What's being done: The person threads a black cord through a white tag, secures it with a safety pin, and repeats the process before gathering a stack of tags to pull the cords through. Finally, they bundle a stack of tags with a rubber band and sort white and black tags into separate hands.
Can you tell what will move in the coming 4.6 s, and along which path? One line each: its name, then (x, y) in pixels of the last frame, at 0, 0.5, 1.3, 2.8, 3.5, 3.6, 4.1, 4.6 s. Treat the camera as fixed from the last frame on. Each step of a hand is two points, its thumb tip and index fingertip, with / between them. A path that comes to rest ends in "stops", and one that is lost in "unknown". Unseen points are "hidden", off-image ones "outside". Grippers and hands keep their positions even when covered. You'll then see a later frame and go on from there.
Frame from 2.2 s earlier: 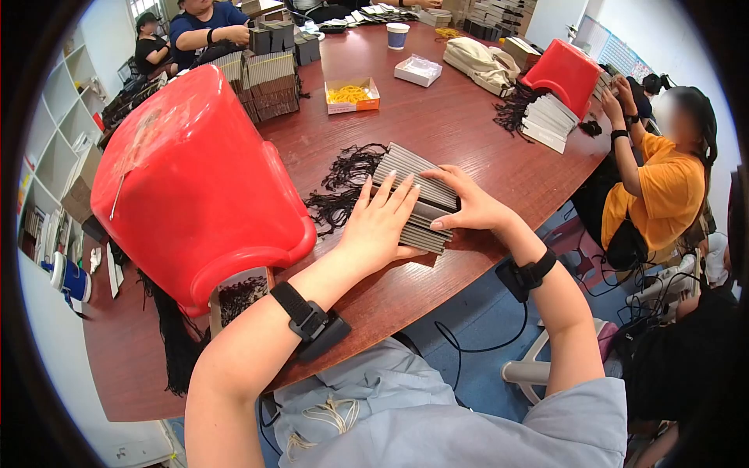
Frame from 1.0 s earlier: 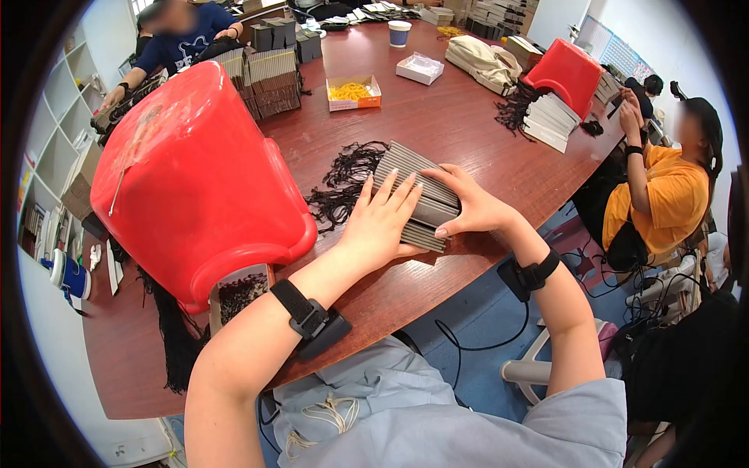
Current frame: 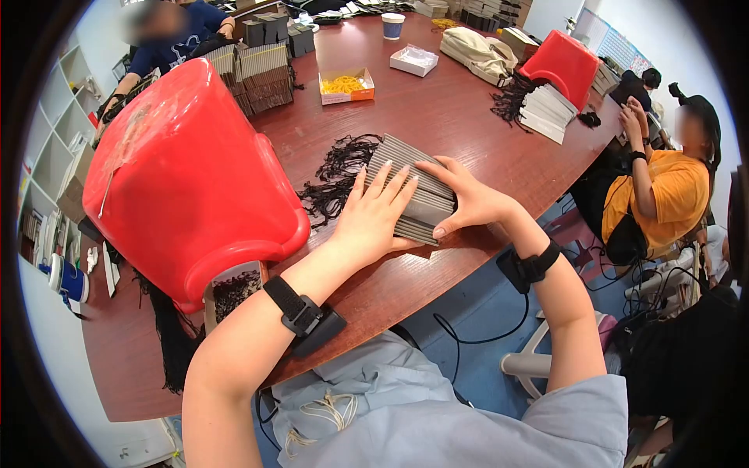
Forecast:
stack of gray tags with black cords: (410, 191) (411, 190) (410, 190) (406, 191) (405, 201) (410, 209) (420, 219) (413, 222)
right hand: (437, 237)/(423, 162) (438, 221)/(419, 162) (433, 237)/(422, 162) (434, 220)/(420, 163) (425, 242)/(427, 173) (439, 253)/(437, 183) (439, 269)/(439, 196) (440, 268)/(448, 200)

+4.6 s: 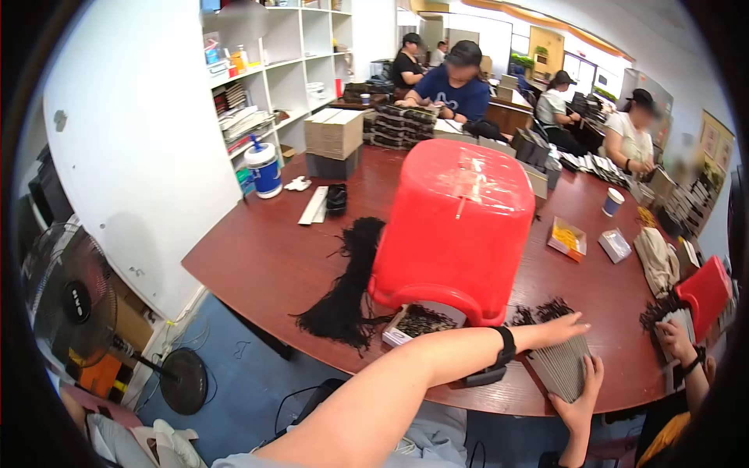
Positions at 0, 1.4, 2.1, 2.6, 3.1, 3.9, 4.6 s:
stack of gray tags with black cords: (558, 360) (564, 361) (558, 352) (560, 358) (565, 348) (573, 392) (596, 381)
left hand: (588, 325)/(578, 314) (543, 386)/(582, 346) (537, 367)/(582, 314) (608, 363)/(611, 311) (606, 314)/(588, 285) (562, 374)/(563, 365) (516, 353)/(520, 352)
right hand: (552, 398)/(587, 358) (556, 394)/(587, 351) (548, 374)/(580, 321) (549, 361)/(577, 335) (559, 371)/(592, 304) (592, 424)/(593, 343) (613, 412)/(618, 341)

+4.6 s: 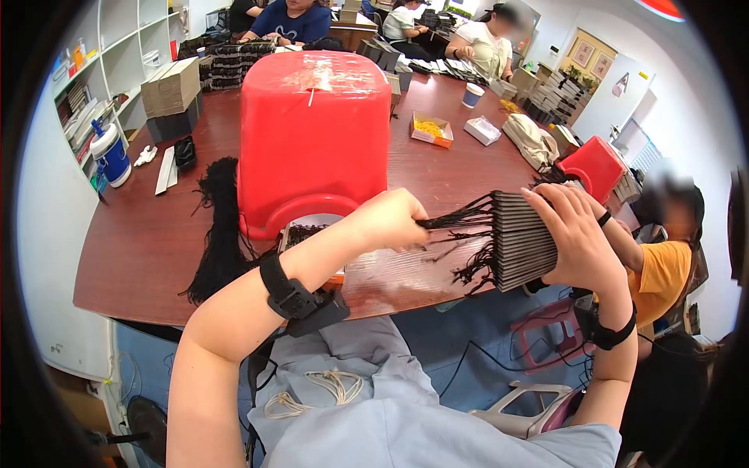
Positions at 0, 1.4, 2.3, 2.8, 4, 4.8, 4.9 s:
stack of gray tags with black cords: (518, 239) (508, 248) (525, 255) (509, 229) (473, 185) stops
left hand: (420, 237)/(423, 235) (480, 295)/(492, 286) (489, 315)/(506, 280) (446, 288)/(447, 303) (215, 284)/(226, 274) (195, 284)/(205, 276) (187, 276)/(197, 270)
right hand: (551, 266)/(527, 193) (543, 264)/(502, 202) (549, 266)/(514, 231) (534, 255)/(511, 189) (476, 208)/(491, 171) (482, 194)/(501, 170) (474, 189)/(494, 169)

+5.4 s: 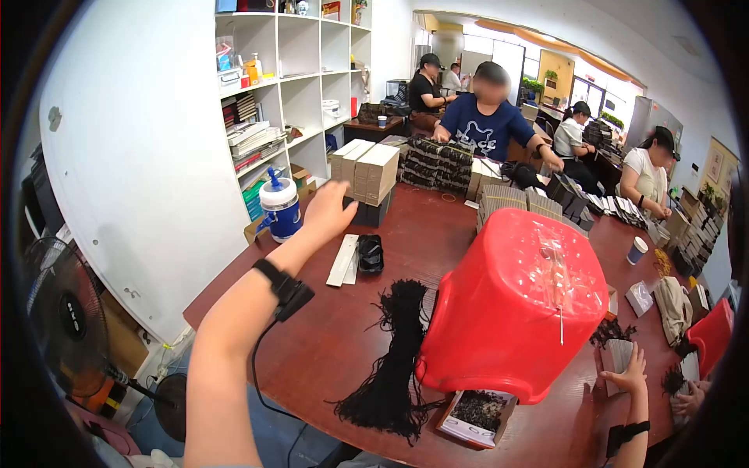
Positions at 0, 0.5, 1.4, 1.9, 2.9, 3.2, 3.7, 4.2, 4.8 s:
stack of beige-white tags: hidden (366, 167) (375, 167) (349, 231) (283, 346) (285, 351) (282, 356) (289, 352) (298, 339)
yellow rubber band: hidden hidden hidden hidden (289, 338) (288, 344) (302, 367) hidden hidden
left hand: (355, 206)/(348, 187) (390, 175)/(374, 157) (390, 160)/(382, 149) (324, 249)/(329, 221) (263, 370)/(279, 304) (276, 374)/(283, 304) (259, 374)/(284, 321) (266, 371)/(289, 314) (270, 367)/(287, 302)
right hand: (603, 382)/(638, 344) (621, 395)/(655, 360) (628, 396)/(657, 369) (640, 390)/(675, 361) (311, 336)/(295, 324) (305, 334)/(288, 323) (316, 368)/(333, 363) (343, 368)/(348, 363) (648, 260)/(646, 258)

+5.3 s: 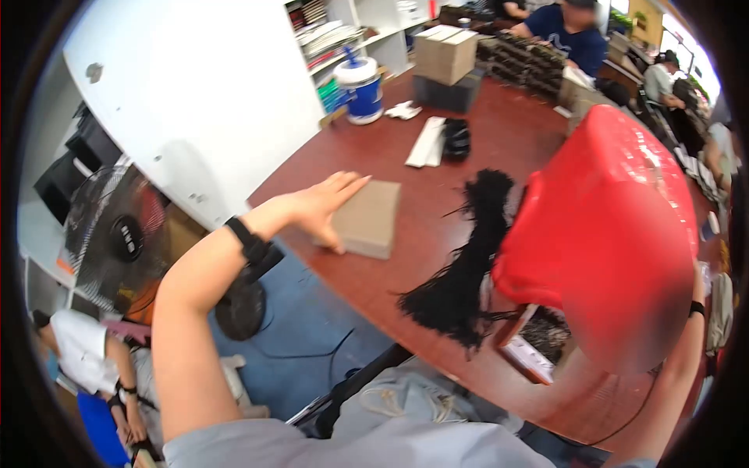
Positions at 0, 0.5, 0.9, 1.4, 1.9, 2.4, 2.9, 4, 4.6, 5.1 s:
stack of beige-white tags: (366, 216) (341, 204) (339, 200) (343, 191) stops
stack of black tags: hidden (464, 95) (464, 95) (464, 95) (464, 95) (478, 84) (519, 87) (412, 234) (413, 248) (395, 337)
yellow rubber band: hidden hidden hidden hidden hidden hidden (522, 88) (432, 235) (408, 249) (398, 387)
left hand: (336, 250)/(366, 176) (315, 243)/(341, 167) (343, 245)/(354, 170) (365, 200)/(362, 168) (415, 125)/(403, 91) (476, 91)/(464, 74) (498, 97)/(486, 75) (384, 224)/(374, 186) (401, 276)/(400, 213) (364, 357)/(398, 299)
right hand: (679, 255)/(677, 248) (695, 285)/(702, 268) (688, 297)/(696, 277) (674, 312)/(682, 294) (698, 331)/(707, 314) (694, 366)/(703, 348) (696, 380)/(706, 361) (438, 271)/(433, 202) (431, 285)/(409, 258) (413, 400)/(445, 389)

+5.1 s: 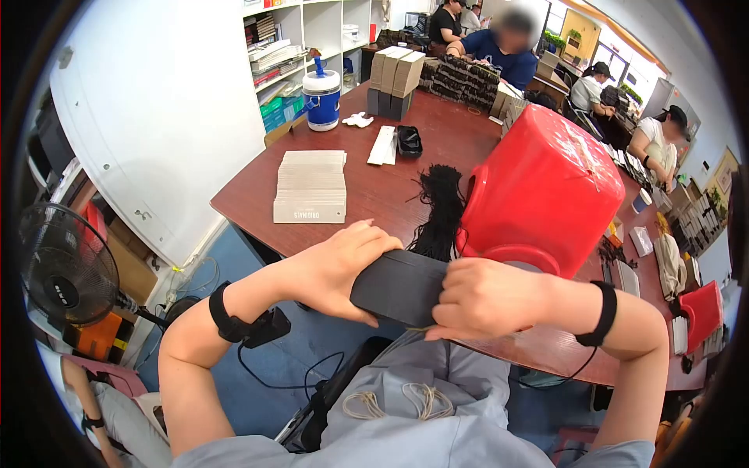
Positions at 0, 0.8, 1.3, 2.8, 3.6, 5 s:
stack of black tags: (400, 288) (396, 194) (387, 197) (378, 202) stops
left hand: (373, 316)/(403, 247) (381, 224)/(383, 173) (398, 194)/(385, 172) (389, 178)/(394, 180) outside (247, 197)/(249, 205)
right hand: (436, 337)/(462, 316) (571, 339)/(591, 337) (575, 325)/(585, 328) (615, 252)/(614, 252) (696, 341)/(695, 320) unknown

